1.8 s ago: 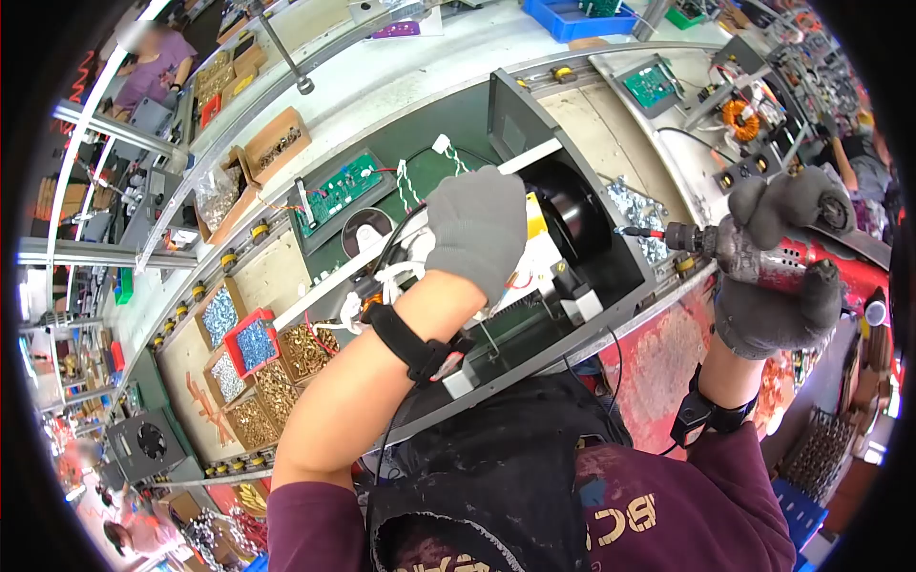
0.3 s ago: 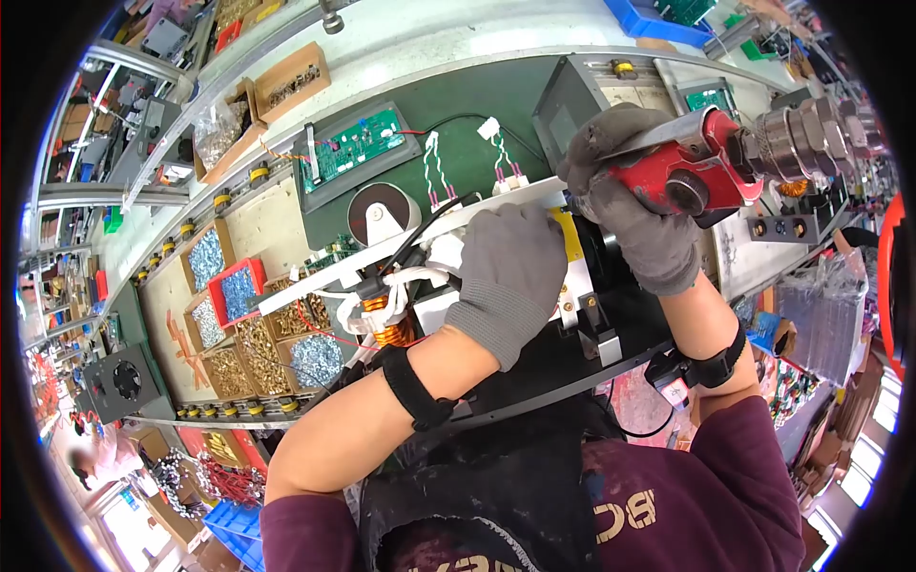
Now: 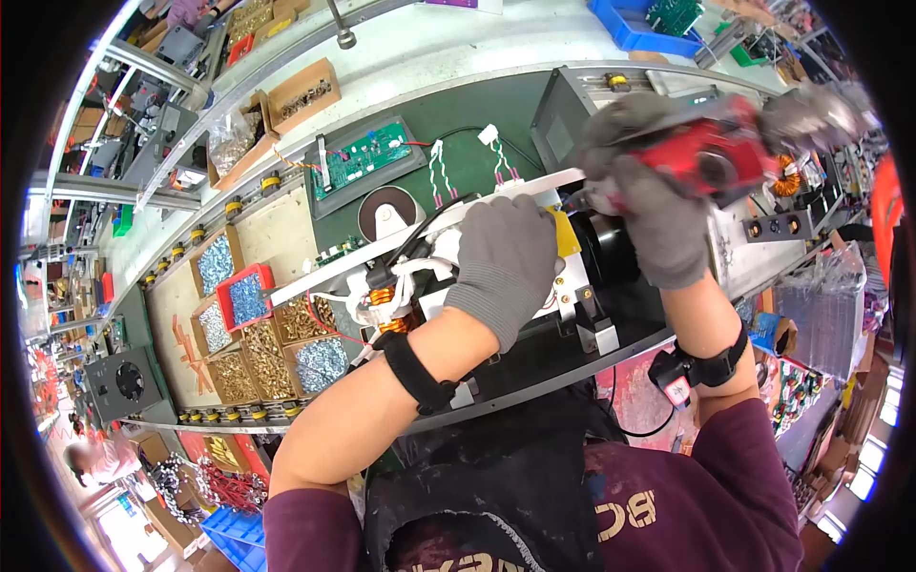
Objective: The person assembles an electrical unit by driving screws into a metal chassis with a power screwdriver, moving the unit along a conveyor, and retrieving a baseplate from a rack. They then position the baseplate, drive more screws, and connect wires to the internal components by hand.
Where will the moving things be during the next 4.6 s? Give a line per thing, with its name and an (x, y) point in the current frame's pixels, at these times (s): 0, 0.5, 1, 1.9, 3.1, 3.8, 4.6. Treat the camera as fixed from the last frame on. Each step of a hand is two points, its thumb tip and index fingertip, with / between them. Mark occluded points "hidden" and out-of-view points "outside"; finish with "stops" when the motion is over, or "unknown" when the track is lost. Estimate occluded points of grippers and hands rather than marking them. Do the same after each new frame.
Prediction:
red pneumatic screwdriver: (687, 157) (774, 295) (753, 244) (746, 260) (626, 315) (633, 240) (677, 322)
left hand: (544, 261)/(527, 227) (553, 200)/(574, 232) (543, 184)/(563, 240) (534, 252)/(521, 244) (435, 230)/(418, 221) (500, 225)/(508, 228) (548, 214)/(551, 261)
right hand: (620, 159)/(626, 113) (793, 306)/(750, 209) (774, 232)/(727, 164) (759, 267)/(726, 194) (567, 296)/(594, 255) (566, 242)/(578, 202) (670, 348)/(694, 270)

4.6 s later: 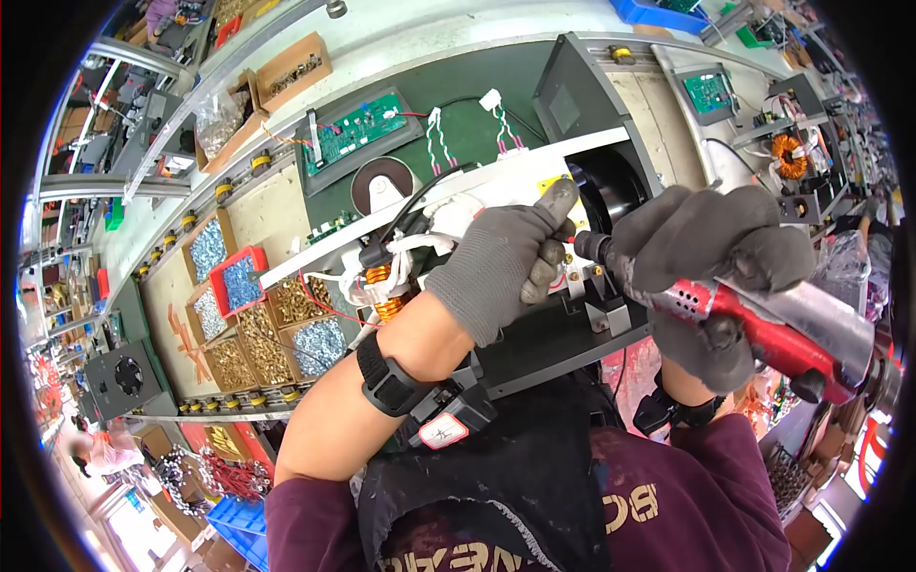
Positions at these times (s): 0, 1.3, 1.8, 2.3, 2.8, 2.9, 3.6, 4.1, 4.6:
red pneumatic screwdriver: (723, 312) (735, 268) (691, 197) (671, 191) (730, 255) (723, 251) (541, 100) (607, 129) (602, 125)
left hand: (558, 185)/(562, 236) (552, 168)/(577, 213) (520, 219)/(532, 203) (526, 208)/(537, 232) (522, 185)/(540, 231) (526, 184)/(544, 231) (512, 233)/(535, 265) (504, 243)/(525, 267) (506, 243)/(527, 269)
right hand: (713, 341)/(743, 253) (708, 328)/(731, 229) (652, 208)/(668, 160) (616, 198)/(628, 167) (756, 270)/(751, 149) (751, 278)/(743, 147) (560, 135)/(563, 99) (608, 135)/(612, 91) (606, 136)/(604, 95)

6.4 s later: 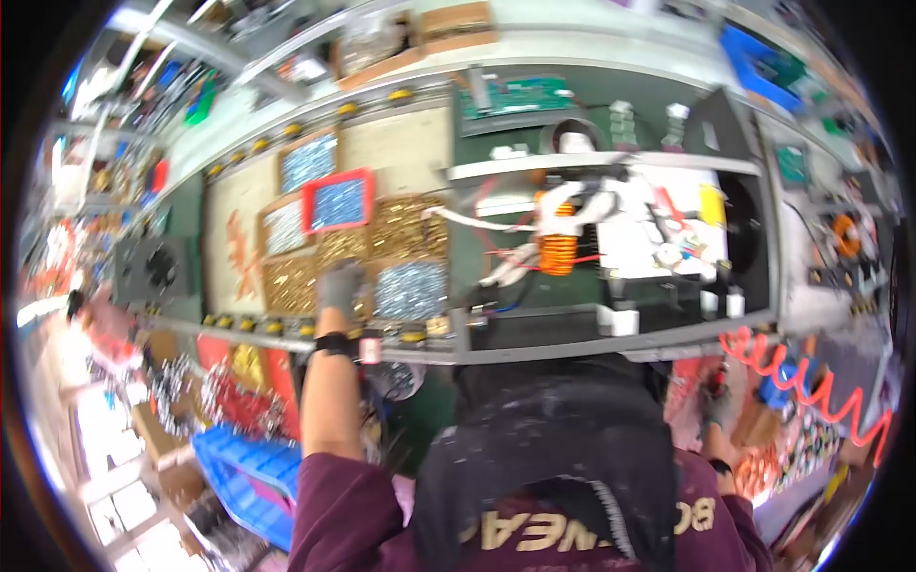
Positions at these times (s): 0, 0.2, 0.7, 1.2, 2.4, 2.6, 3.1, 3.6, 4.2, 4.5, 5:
assembled metal chassis with copper coil: (623, 243) (623, 243) (632, 241) (740, 247) (821, 253) stops
green pallet carrying assembled chassis and circuit board: (615, 100) (615, 100) (628, 105) (720, 131) (763, 169) stops
gray baseplate with fan panel and heatsink: (150, 269) (150, 269) (150, 269) (150, 269) (150, 269) (150, 269) (153, 273) (171, 265) (268, 241) (447, 217) (607, 281)
green pallet carrying baseplate and circuit board: (183, 217) (183, 217) (183, 217) (183, 217) (183, 217) (183, 217) (186, 222) (201, 205) (321, 168) (468, 165) (616, 140)
red-handled brush: hidden hidden hidden hidden hidden hidden hidden hidden hidden (810, 421) (781, 463)
left hand: (354, 273)/(353, 269) (328, 222)/(320, 216) (461, 272)/(479, 274) (644, 295)/(649, 295) (249, 268)/(251, 275) (213, 293)/(205, 300) (203, 290)/(196, 299) (230, 295)/(224, 303) (400, 289)/(395, 288) (526, 332)/(515, 320) (649, 361)/(650, 334)
right hand: (705, 388)/(722, 379) (716, 377)/(731, 373) (669, 350)/(661, 344) (692, 365)/(691, 354) (569, 298)/(570, 266) (479, 305)/(477, 276) (376, 267)/(389, 246) (437, 294)/(450, 272) (788, 450)/(790, 447) (817, 411)/(827, 406) (801, 455)/(802, 451)

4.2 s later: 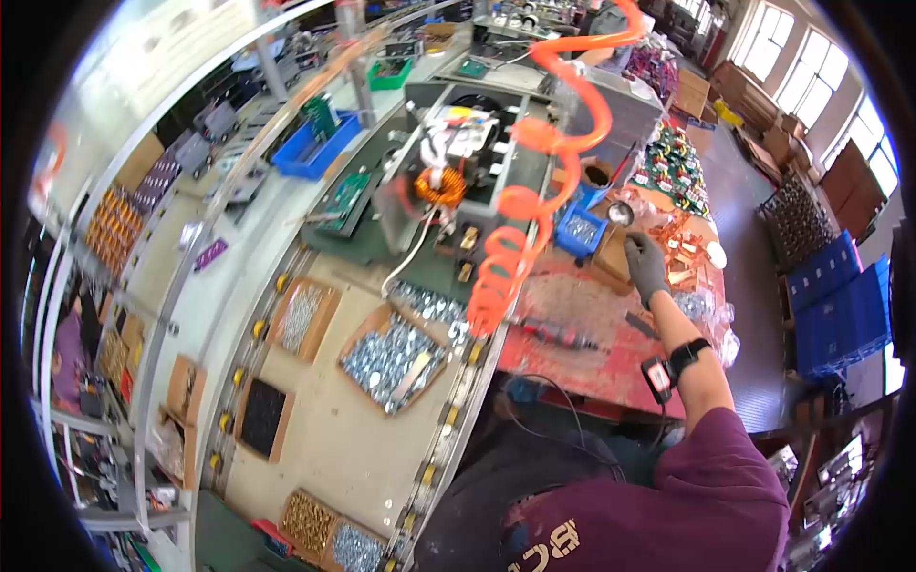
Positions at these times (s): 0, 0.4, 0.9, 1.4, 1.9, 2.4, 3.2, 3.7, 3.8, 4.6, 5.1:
gray baseplate with fan panel and heatsink: outside (286, 506) (345, 444) (348, 437) (302, 495) (298, 500) (348, 417) (343, 425) (346, 431) (348, 427) (377, 388)
green pallet carrying baseplate and circuit board: (236, 543) (276, 458) (291, 349) (283, 386) (254, 423) (254, 419) (280, 370) (277, 388) (271, 391) (284, 411) (314, 319)
red-handled brush: hidden (637, 177) (663, 220) (574, 327) (279, 485) (264, 475) (713, 254) (644, 163) (641, 157) (623, 163) (623, 163)
left hand: (347, 555)/(349, 557) (405, 495)/(400, 495) (473, 402)/(454, 390) (469, 443)/(462, 430) (368, 523)/(366, 514) (318, 504)/(307, 498) (354, 490)/(340, 484) (382, 522)/(362, 515) (391, 522)/(372, 522) (415, 501)/(400, 492) (527, 398)/(521, 380)
right hand: (629, 240)/(630, 233) (616, 180)/(616, 165) (649, 210)/(646, 208) (583, 299)/(553, 322) (261, 508)/(265, 506) (250, 491)/(255, 494) (737, 251)/(712, 239) (652, 163)/(647, 152) (647, 156)/(642, 147) (656, 248)/(657, 247) (590, 334)/(581, 333)

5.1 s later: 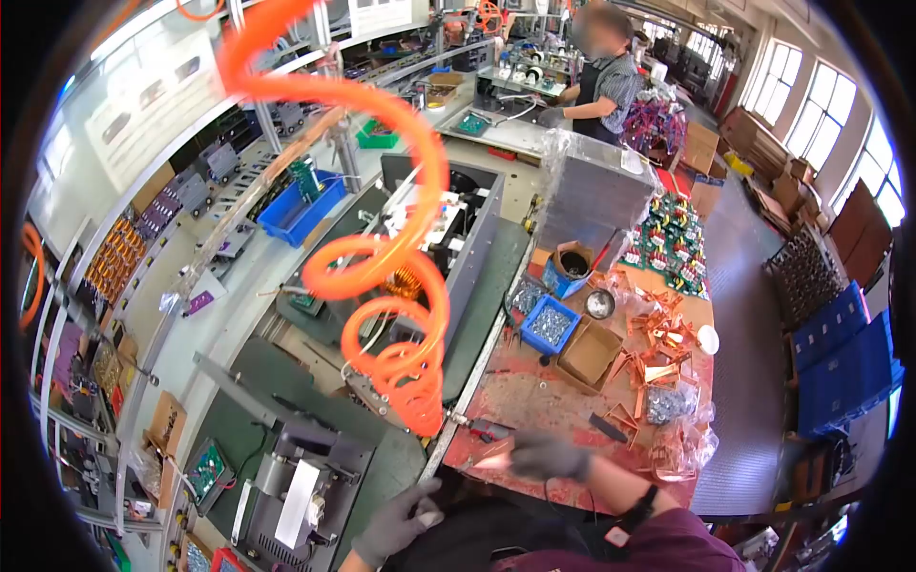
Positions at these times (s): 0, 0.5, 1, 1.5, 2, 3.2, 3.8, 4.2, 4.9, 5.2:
gray baseplate with fan panel and heatsink: (301, 486) (290, 499) (291, 514) (282, 515) (256, 543) (265, 542) (274, 541) stops
green pallet carrying baseplate and circuit board: (250, 422) (230, 455) (225, 456) (213, 457) (204, 499) (209, 506) stops
copper bar with holes: (494, 459) (342, 568) outside outside (221, 571) (230, 558) stops
left hand: (435, 518)/(437, 497) (348, 568)/(346, 560) outside outside outside/(230, 571) (236, 570)/(232, 562) stops
right hand: (516, 462)/(510, 458) (375, 517)/(363, 487) (376, 440)/(374, 430) (365, 415)/(365, 411) outside (245, 566)/(254, 566) (244, 567)/(250, 567) (241, 565)/(251, 565) stops

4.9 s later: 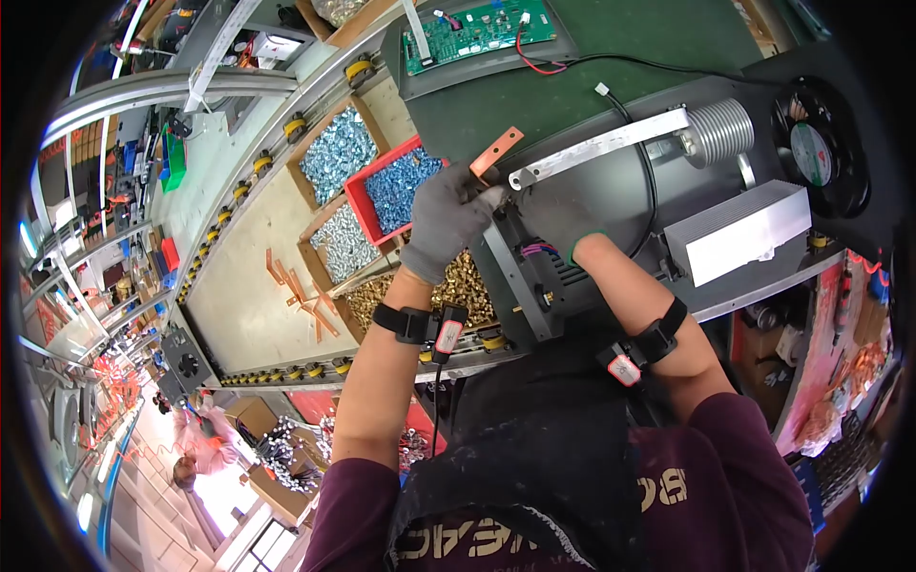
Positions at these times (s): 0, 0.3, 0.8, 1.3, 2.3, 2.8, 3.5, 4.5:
gray baseplate with fan panel and heatsink: (680, 200) (680, 200) (722, 198) (769, 182) (788, 167) (802, 175) stops
green pallet carrying baseplate and circuit board: (630, 57) (630, 57) (677, 57) (738, 53) (743, 35) (763, 31) (751, 23) (751, 23)
copper bar with holes: (495, 152) (498, 152) (576, 131) (664, 114) (662, 109) (667, 140) (699, 177) (703, 178)
small brass bolt: hidden hidden hidden hidden hidden (758, 209) (742, 179) (750, 197)
left hand: (501, 194)/(491, 180) (501, 194)/(492, 181) (570, 176)/(556, 151) (653, 152)/(639, 131) (653, 148)/(635, 128) (659, 170)/(649, 138) (665, 188)/(676, 160) (673, 191)/(676, 167)
right hand: (506, 185)/(526, 192) (529, 183)/(529, 188) (602, 219)/(597, 210) (541, 253)/(540, 235) (593, 240)/(575, 220) (763, 222)/(734, 200) (734, 176)/(734, 161) (753, 199)/(740, 217)

